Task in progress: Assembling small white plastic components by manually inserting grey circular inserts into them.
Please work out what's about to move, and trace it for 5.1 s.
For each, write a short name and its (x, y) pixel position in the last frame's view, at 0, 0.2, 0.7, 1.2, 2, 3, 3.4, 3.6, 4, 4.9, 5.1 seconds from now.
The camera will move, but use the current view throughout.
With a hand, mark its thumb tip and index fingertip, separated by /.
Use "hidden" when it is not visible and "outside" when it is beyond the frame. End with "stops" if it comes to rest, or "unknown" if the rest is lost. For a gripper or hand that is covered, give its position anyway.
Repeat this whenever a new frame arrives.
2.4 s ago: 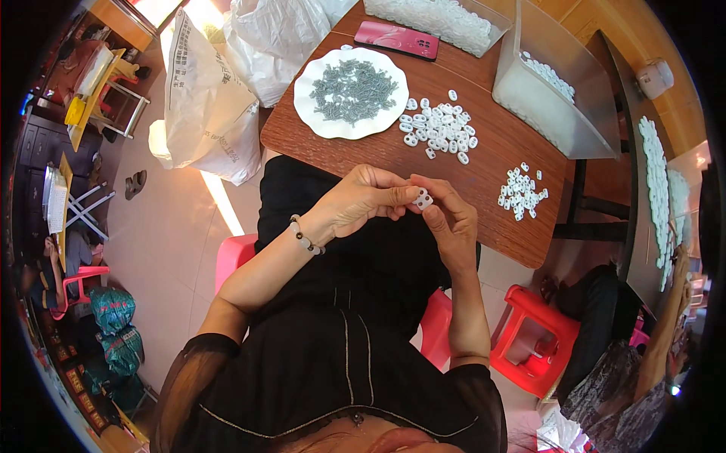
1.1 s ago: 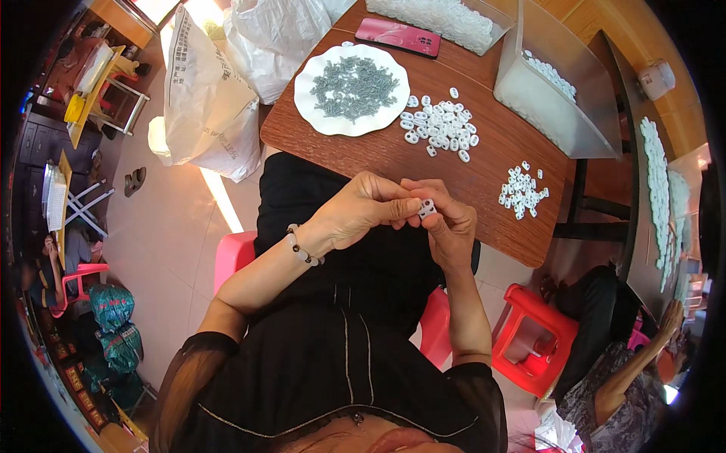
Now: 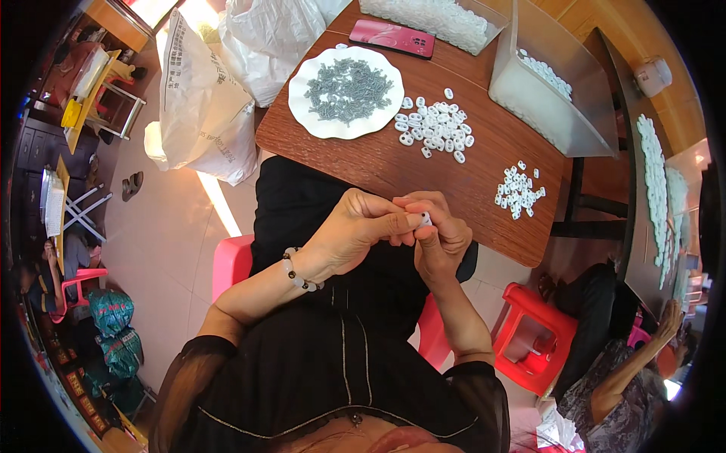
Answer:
white plastic cord lock assembly: (424, 220) (426, 216) (426, 219) (429, 217) (420, 191) (407, 186) (406, 186) (408, 187) (476, 152) hidden hidden
left hand: (410, 218)/(418, 225) (413, 213)/(420, 219) (412, 216)/(421, 221) (414, 217)/(421, 223) (410, 187)/(420, 198) (394, 182)/(402, 190) (392, 181)/(398, 190) (394, 181)/(401, 193) (375, 168)/(383, 179) stops
right hand: (424, 232)/(407, 206) (426, 228)/(406, 199) (431, 231)/(403, 204) (432, 227)/(407, 207) (437, 201)/(412, 169) (412, 192)/(403, 168) (406, 196)/(402, 171) (408, 196)/(404, 174) (473, 158)/(475, 140) (565, 83)/(566, 83) (565, 82)/(566, 81)

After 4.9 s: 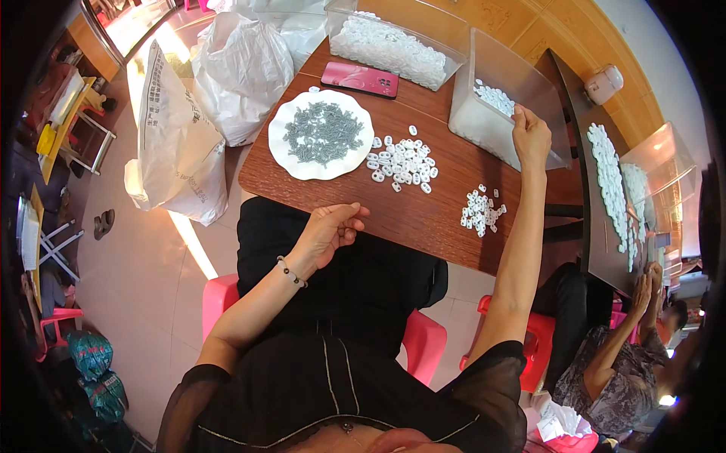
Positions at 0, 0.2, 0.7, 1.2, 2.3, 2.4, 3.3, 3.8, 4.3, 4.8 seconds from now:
left hand: (355, 204)/(364, 214) (355, 205)/(364, 215) (354, 209)/(360, 219) (355, 218)/(365, 227) (325, 159)/(321, 144) (324, 154)/(319, 139) (322, 131)/(322, 132) (356, 165)/(360, 166) (367, 185)/(368, 184) (354, 188)/(359, 191)
right hand: (519, 108)/(520, 108) (518, 109)/(519, 107) (436, 151)/(436, 143) (404, 174)/(399, 164) (399, 193)/(399, 183) (399, 193)/(400, 184) (389, 195)/(390, 187) (368, 179)/(365, 177) (375, 200)/(371, 201) (362, 204)/(360, 209)

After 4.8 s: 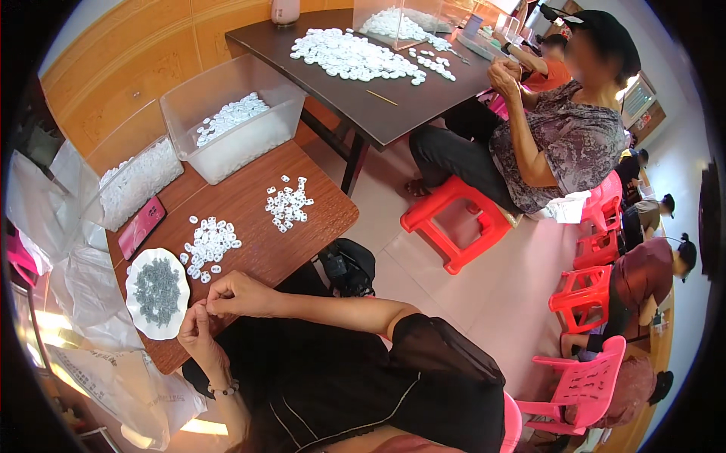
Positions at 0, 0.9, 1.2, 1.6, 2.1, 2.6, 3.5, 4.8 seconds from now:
left hand: (200, 306)/(206, 302) (202, 315)/(207, 312) (212, 311)/(216, 308) (218, 307)/(223, 305) (213, 307)/(220, 307) (216, 310)/(220, 308) stops
right hand: (211, 310)/(217, 312) (221, 310)/(217, 309) (219, 303)/(220, 301) (226, 300)/(226, 299) (226, 300)/(229, 302) (224, 299)/(224, 301) (225, 302)/(227, 305) (225, 305)/(230, 307)

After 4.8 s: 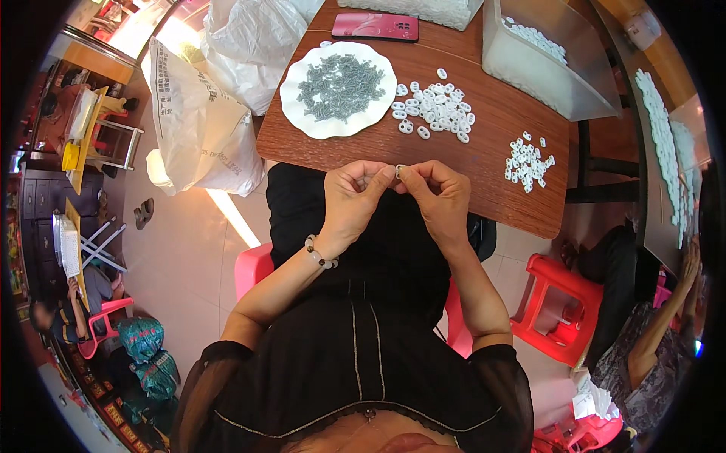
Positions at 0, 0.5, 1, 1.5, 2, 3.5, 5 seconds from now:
small white plastic insert: (400, 170) (402, 168) (401, 168) (398, 173) (400, 168) (457, 148) (438, 150)
small grey metal spring: (396, 171) (396, 170) (396, 170) (394, 172) (388, 166) hidden (428, 146)
white oval two-hole plastic shell: (405, 127) (405, 127) (405, 127) (405, 127) (405, 127) (408, 128) (392, 160)
left hand: (391, 170)/(395, 172) (390, 166)/(397, 170) (386, 167)/(393, 170) (389, 170)/(393, 170) (376, 162)/(389, 170) (412, 143)/(409, 126) (390, 159)/(394, 154)
right hand: (404, 170)/(403, 175) (407, 168)/(404, 174) (406, 168)/(403, 174) (401, 173)/(398, 176) (404, 169)/(399, 172) (466, 147)/(457, 151) (446, 150)/(438, 156)

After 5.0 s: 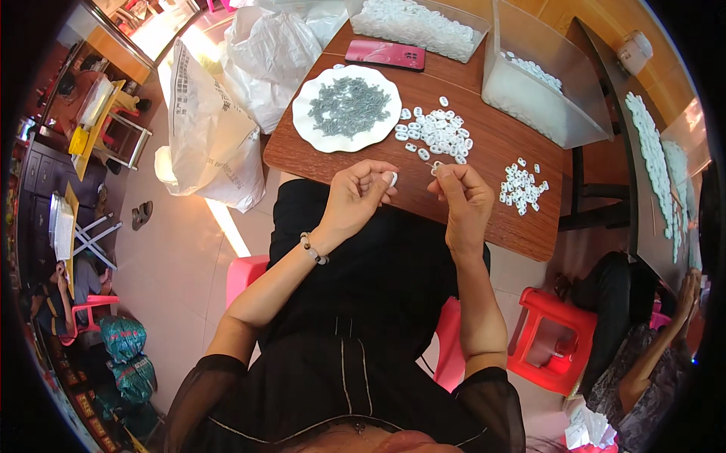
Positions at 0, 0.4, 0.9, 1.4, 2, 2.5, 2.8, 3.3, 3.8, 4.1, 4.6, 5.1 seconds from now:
small white plastic insert: (437, 169) (425, 174) (424, 174) (418, 178) (395, 191) (372, 210) (361, 219) (370, 211) (370, 212) (368, 212) (364, 218) (364, 217)
small grey metal spring: (428, 165) (418, 170) (417, 171) (410, 175) (388, 190) (364, 209) (364, 210) (363, 210) (363, 211) (362, 212) (360, 215) (358, 218)
white oval two-hole plastic shell: (392, 179) (363, 206) (343, 215) (340, 226) (347, 216) (347, 206) (357, 214) (359, 221) (363, 222) (359, 220) (358, 221) (352, 217)
left hand: (391, 177)/(395, 174) (362, 206)/(372, 196) (346, 215)/(354, 216) (339, 223)/(349, 229) (344, 216)/(357, 212) (345, 207)/(356, 198) (355, 214)/(363, 204) (355, 218)/(362, 214) (360, 225)/(372, 222) (356, 223)/(368, 218) (354, 219)/(363, 215) (349, 215)/(359, 213)
right hand: (444, 169)/(437, 175) (434, 173)/(428, 180) (430, 174)/(425, 180) (424, 176)/(420, 183) (402, 189)/(398, 194) (377, 208)/(375, 213) (367, 218)/(364, 223) (375, 211)/(370, 215) (375, 212)/(371, 214) (374, 210)/(370, 213) (369, 215)/(365, 221) (369, 216)/(366, 220)

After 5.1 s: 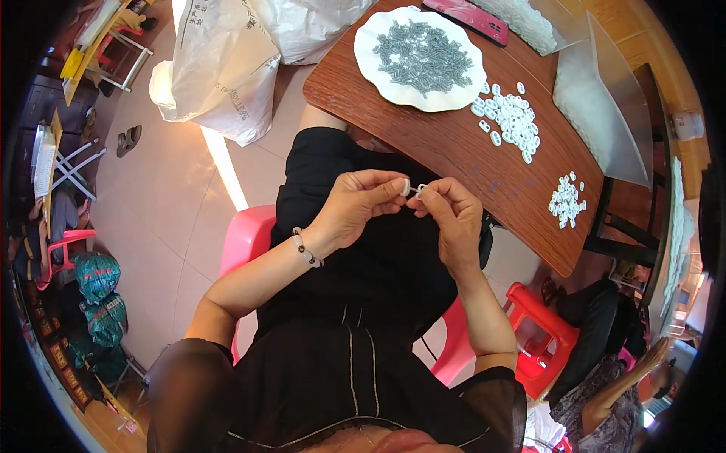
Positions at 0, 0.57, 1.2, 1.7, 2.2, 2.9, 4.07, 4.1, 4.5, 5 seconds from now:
small white plastic insert: (421, 190) (420, 192) (421, 193) (417, 194) (417, 193) (419, 203) (422, 218) stops
white oval two-hole plastic shell: (405, 187) (404, 184) (407, 187) (409, 189) (410, 189) (414, 198) (420, 210) (420, 210) (424, 214) (424, 214)
left hand: (398, 182)/(407, 181) (395, 179)/(406, 174) (397, 181)/(409, 177) (401, 185)/(410, 179) (400, 185)/(411, 179) (400, 188)/(413, 193) (408, 207)/(417, 208) (408, 207)/(417, 208) (411, 213)/(420, 217) (413, 214)/(424, 215)
right hand: (429, 191)/(421, 194) (424, 194)/(424, 199) (425, 194)/(426, 200) (422, 195)/(424, 201) (416, 198)/(421, 198) (415, 211)/(418, 186) (413, 229)/(406, 191) (412, 229)/(406, 192) (412, 230)/(410, 199) (413, 229)/(410, 200)

